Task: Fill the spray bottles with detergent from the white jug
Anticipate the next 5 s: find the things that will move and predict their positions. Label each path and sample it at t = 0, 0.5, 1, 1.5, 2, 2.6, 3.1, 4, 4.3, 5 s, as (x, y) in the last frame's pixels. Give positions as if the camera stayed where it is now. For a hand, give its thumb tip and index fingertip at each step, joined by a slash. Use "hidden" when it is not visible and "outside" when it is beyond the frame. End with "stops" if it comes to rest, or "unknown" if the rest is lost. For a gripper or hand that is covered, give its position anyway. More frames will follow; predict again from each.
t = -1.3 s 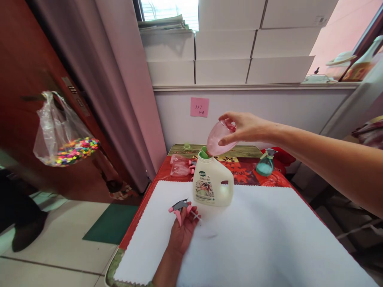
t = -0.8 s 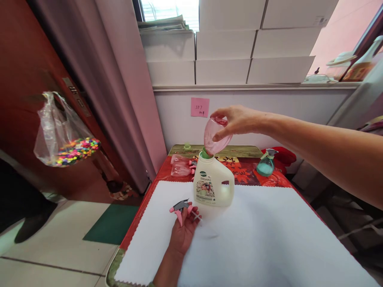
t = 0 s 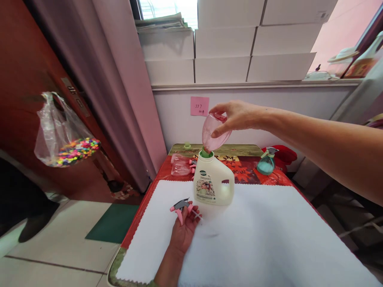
translucent pink spray bottle: (215, 132) (217, 131) (222, 136) (225, 137) (249, 160) (242, 217) (232, 219) (238, 227) (237, 237) (234, 231)
pink and grey trigger spray head: (183, 206) (182, 206) (183, 205) (183, 205) (171, 204) (163, 188) (189, 190) (198, 190) (198, 191) (194, 188)
left hand: (187, 206)/(191, 203) (187, 207)/(190, 203) (188, 206)/(191, 203) (188, 206)/(191, 203) (175, 202)/(179, 199) (167, 186)/(174, 181) (197, 189)/(203, 188) (211, 194)/(213, 191) (211, 198)/(216, 194) (205, 192)/(211, 190)
right hand: (212, 136)/(209, 116) (216, 134)/(212, 118) (222, 137)/(220, 120) (227, 139)/(225, 122) (264, 154)/(251, 155) (251, 224)/(249, 201) (231, 241)/(245, 205) (227, 247)/(249, 211) (250, 215)/(223, 227) (219, 249)/(247, 215)

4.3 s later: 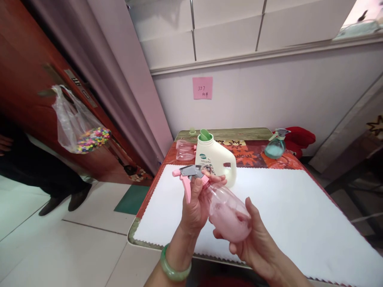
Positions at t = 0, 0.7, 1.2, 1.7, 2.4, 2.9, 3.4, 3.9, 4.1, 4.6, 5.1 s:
translucent pink spray bottle: (229, 214) (226, 208) (229, 214) (228, 206) (174, 190) (176, 168) (178, 162) (185, 157) (185, 156) (184, 154) (184, 154)
pink and grey trigger spray head: (190, 172) (186, 169) (190, 175) (186, 172) (162, 165) (192, 169) (192, 166) hidden hidden hidden hidden
left hand: (201, 178)/(208, 175) (196, 173)/(203, 171) (198, 180)/(210, 178) (195, 177)/(204, 173) (178, 191)/(166, 187) (175, 176)/(177, 161) (176, 170)/(176, 153) (185, 161)/(182, 149) (186, 160)/(181, 149) (186, 159)/(177, 146) (187, 161)/(172, 145)
right hand: (243, 195)/(217, 205) (211, 222)/(238, 194) (241, 195)/(212, 227) (223, 224)/(225, 196) (213, 213)/(213, 206) (228, 213)/(227, 214) (226, 210)/(225, 213) stops

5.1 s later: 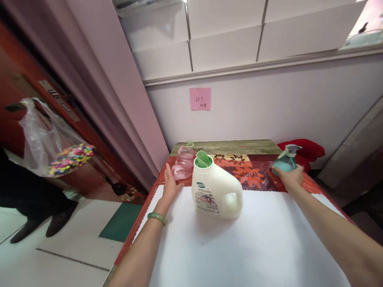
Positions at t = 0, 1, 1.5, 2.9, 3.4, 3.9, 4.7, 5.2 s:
translucent green spray bottle: (284, 166) outside outside (276, 210) (240, 172) (234, 161) (221, 146) (211, 140)
pale green and grey trigger spray head: (291, 150) hidden hidden (149, 228) (171, 239) stops
left hand: (184, 183)/(167, 164) (219, 264)/(230, 244) (214, 260)/(230, 253) (158, 215)/(165, 212) (183, 230)/(186, 224) (185, 233)/(188, 227) stops
right hand: (273, 165)/(296, 163) outside/(252, 245) outside/(223, 286) (288, 235)/(282, 191) (247, 181)/(250, 152) (238, 166)/(239, 141) (218, 155)/(220, 123) (204, 147)/(207, 118)

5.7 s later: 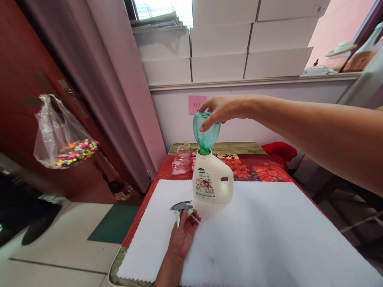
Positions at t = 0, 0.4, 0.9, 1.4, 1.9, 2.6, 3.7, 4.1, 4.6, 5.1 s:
translucent green spray bottle: (206, 129) (207, 129) (207, 129) (209, 129) (210, 129) (214, 130) (252, 214) (248, 219) (244, 225) (243, 228)
pale green and grey trigger spray head: (181, 208) (181, 208) (182, 208) (182, 208) (182, 208) (182, 208) (177, 191) (175, 184) (197, 187) (200, 189)
right hand: (200, 133)/(197, 116) (199, 132)/(198, 116) (200, 132)/(199, 118) (202, 131)/(201, 118) (203, 130)/(203, 118) (211, 128)/(209, 115) (261, 226)/(260, 198) (251, 241)/(260, 205) (237, 245)/(265, 225) (256, 230)/(239, 216)

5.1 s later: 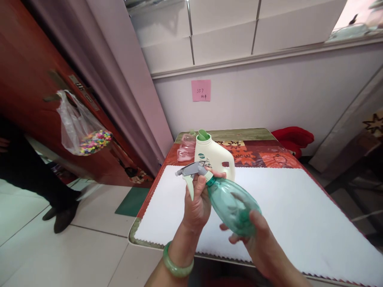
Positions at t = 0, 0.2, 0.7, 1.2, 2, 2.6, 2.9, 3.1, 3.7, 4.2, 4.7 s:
translucent green spray bottle: (234, 206) (228, 210) (226, 208) (212, 210) (182, 169) (186, 165) stops
pale green and grey trigger spray head: (193, 171) (191, 169) (188, 170) (188, 180) (195, 163) (197, 163) stops
white detergent jug with green spout: (214, 159) (214, 159) (214, 159) (214, 159) (214, 159) (214, 159) (214, 159) (214, 159) (209, 165) (191, 172) hidden
left hand: (204, 175)/(210, 172) (201, 177)/(209, 173) (196, 175)/(204, 171) (207, 216)/(208, 195) (180, 176)/(176, 165) (187, 168)/(176, 154) (195, 170)/(193, 163) (223, 182)/(221, 173) (241, 171)/(235, 165) (191, 182)/(187, 179) unknown
right hand: (244, 208)/(233, 197) (246, 194)/(211, 219) (231, 217)/(226, 199) (223, 199)/(203, 222) (244, 212)/(248, 208) (244, 211)/(247, 208) (244, 210)/(247, 208) (245, 210)/(247, 209) (247, 209)/(248, 210) stops

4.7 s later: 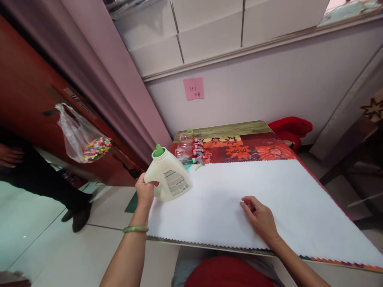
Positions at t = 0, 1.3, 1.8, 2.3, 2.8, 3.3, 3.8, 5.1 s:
translucent green spray bottle: (186, 165) (186, 165) (186, 165) (186, 165) (186, 165) (186, 165) (186, 165) (232, 173)
pale green and grey trigger spray head: (199, 162) (199, 162) (199, 162) (199, 162) (199, 162) (199, 162) (199, 162) (214, 153)
right hand: (242, 203)/(243, 203) (269, 173)/(279, 163) (213, 184)/(209, 170) (230, 160)/(223, 162) (224, 161)/(223, 169) unknown

